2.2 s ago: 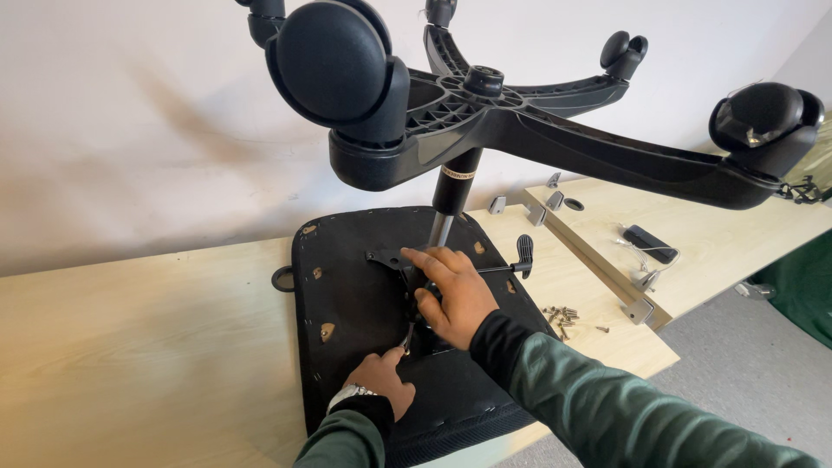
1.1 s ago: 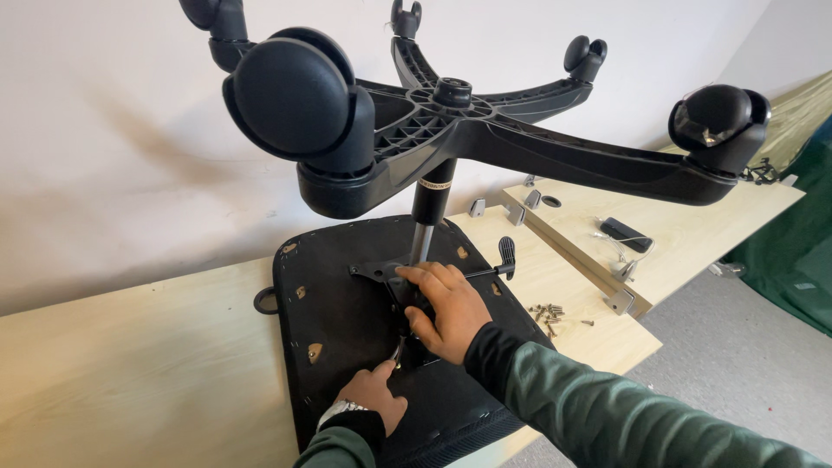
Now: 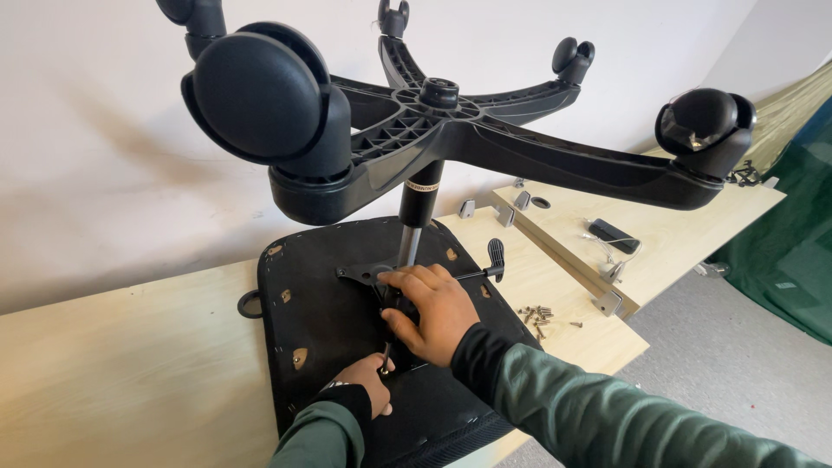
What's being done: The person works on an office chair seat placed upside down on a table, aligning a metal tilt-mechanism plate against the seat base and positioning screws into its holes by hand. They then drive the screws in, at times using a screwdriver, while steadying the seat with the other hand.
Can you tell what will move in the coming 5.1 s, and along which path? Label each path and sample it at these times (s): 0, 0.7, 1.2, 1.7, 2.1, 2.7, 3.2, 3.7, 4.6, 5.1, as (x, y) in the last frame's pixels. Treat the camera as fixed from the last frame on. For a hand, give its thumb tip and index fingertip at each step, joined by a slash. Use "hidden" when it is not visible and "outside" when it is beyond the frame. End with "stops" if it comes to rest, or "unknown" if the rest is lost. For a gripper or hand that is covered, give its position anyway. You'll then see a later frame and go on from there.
right hand: (391, 314)/(384, 275) (395, 304)/(379, 268) (402, 306)/(382, 264) (388, 314)/(381, 277) (393, 316)/(382, 279) (378, 324)/(374, 285) (375, 312)/(375, 276) (375, 312)/(371, 271) (371, 315)/(369, 275) (369, 310)/(366, 269)

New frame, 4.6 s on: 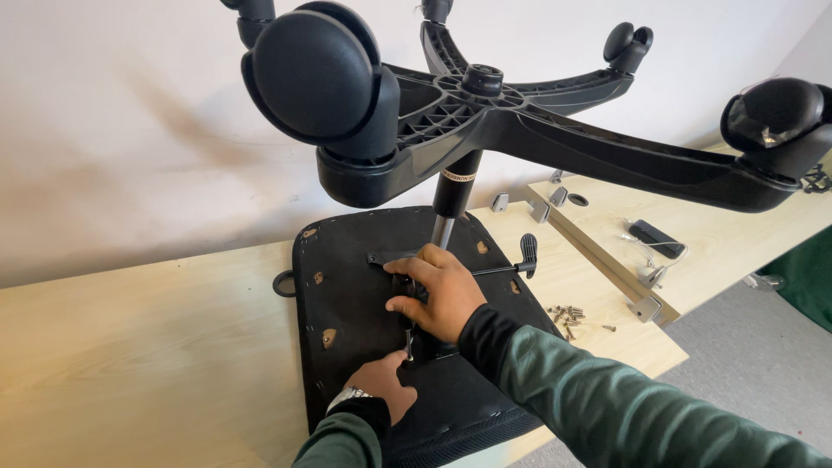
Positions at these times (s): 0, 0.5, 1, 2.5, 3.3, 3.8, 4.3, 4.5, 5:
left hand: (406, 394)/(400, 353) (407, 392)/(399, 353) (408, 391)/(399, 353) (406, 396)/(400, 358) (404, 393)/(400, 358) (400, 399)/(396, 358) (397, 399)/(393, 361) (400, 400)/(393, 358) (403, 400)/(389, 366)
right hand: (394, 308)/(393, 267) (391, 302)/(390, 261) (388, 307)/(386, 268) (397, 313)/(425, 271) (410, 316)/(407, 271) (397, 317)/(398, 275) (389, 316)/(401, 270) (389, 317)/(387, 278) (395, 311)/(383, 268)

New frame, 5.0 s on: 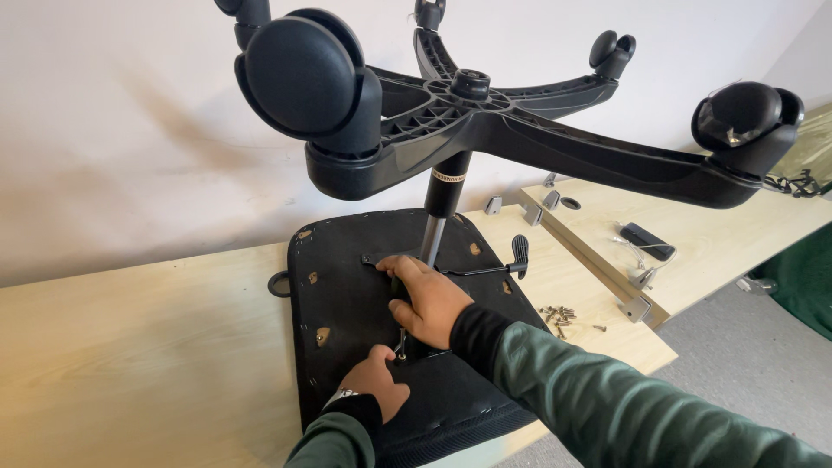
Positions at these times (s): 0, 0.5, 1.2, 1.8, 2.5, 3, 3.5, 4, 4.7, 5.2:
black-handled screwdriver: (402, 304) (404, 284) (410, 285) (409, 299) (417, 305) (415, 300) (407, 306) (404, 303) (404, 308) (406, 299)
left hand: (398, 392)/(385, 359) (425, 316)/(399, 310) (422, 312)/(404, 312) (412, 317)/(408, 304) (403, 383)/(393, 347) (406, 397)/(392, 357) stops
right hand: (390, 304)/(379, 261) (390, 295)/(404, 264) (397, 301)/(409, 268) (405, 297)/(423, 280) (408, 290)/(428, 261) (419, 306)/(413, 273) (394, 302)/(367, 265) (391, 295)/(400, 258) (376, 311)/(376, 268) (404, 304)/(361, 276)

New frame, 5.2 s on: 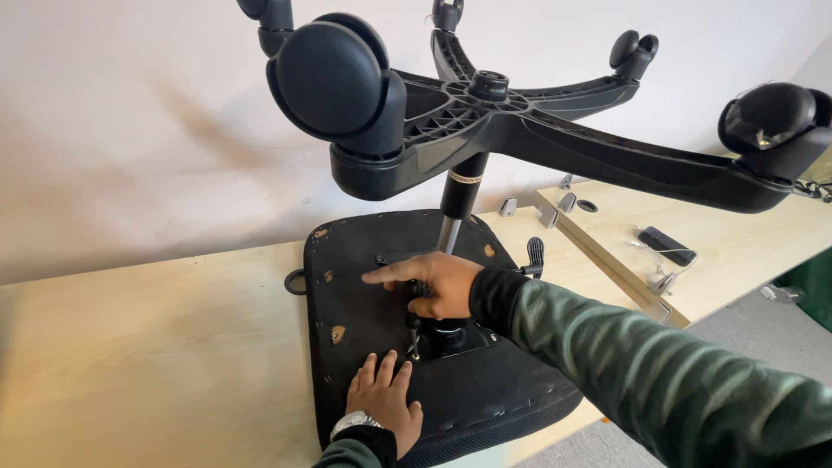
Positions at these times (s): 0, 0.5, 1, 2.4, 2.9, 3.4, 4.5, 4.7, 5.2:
right hand: (416, 310)/(374, 281) (428, 306)/(415, 285) (409, 305)/(413, 271) (436, 307)/(428, 283) (426, 315)/(419, 281) (418, 304)/(432, 260) (407, 319)/(400, 284) (400, 317)/(400, 278) (419, 318)/(399, 298)

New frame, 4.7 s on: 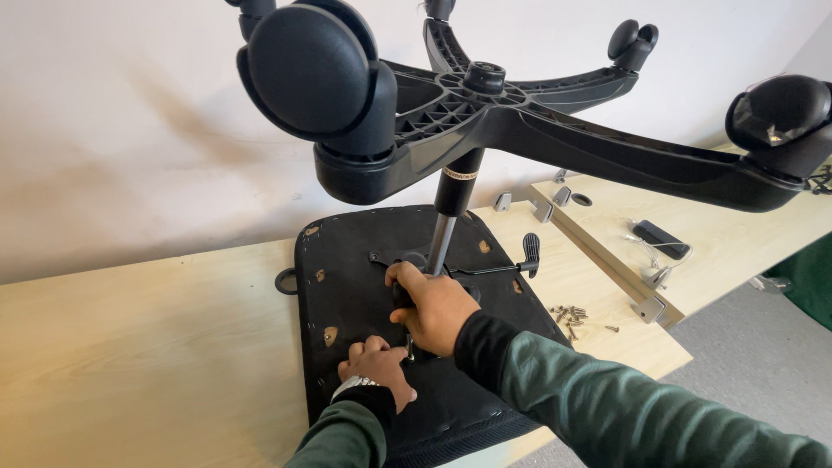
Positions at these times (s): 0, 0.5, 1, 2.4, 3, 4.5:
black office chair with wheeled base: (454, 200) (454, 200) (454, 200) (454, 200) (454, 200) (432, 207)
black-handled screwdriver: (403, 304) (408, 309) (413, 304) (411, 310) (468, 314) (557, 370)
left hand: (411, 397)/(401, 356) (409, 394)/(402, 353) (410, 399)/(403, 356) (414, 397)/(405, 357) (401, 368)/(394, 352) (462, 320)/(427, 282)
right hand: (393, 315)/(393, 276) (412, 316)/(391, 296) (415, 308)/(403, 279) (411, 322)/(402, 289) (464, 326)/(484, 267) (536, 367)/(540, 348)

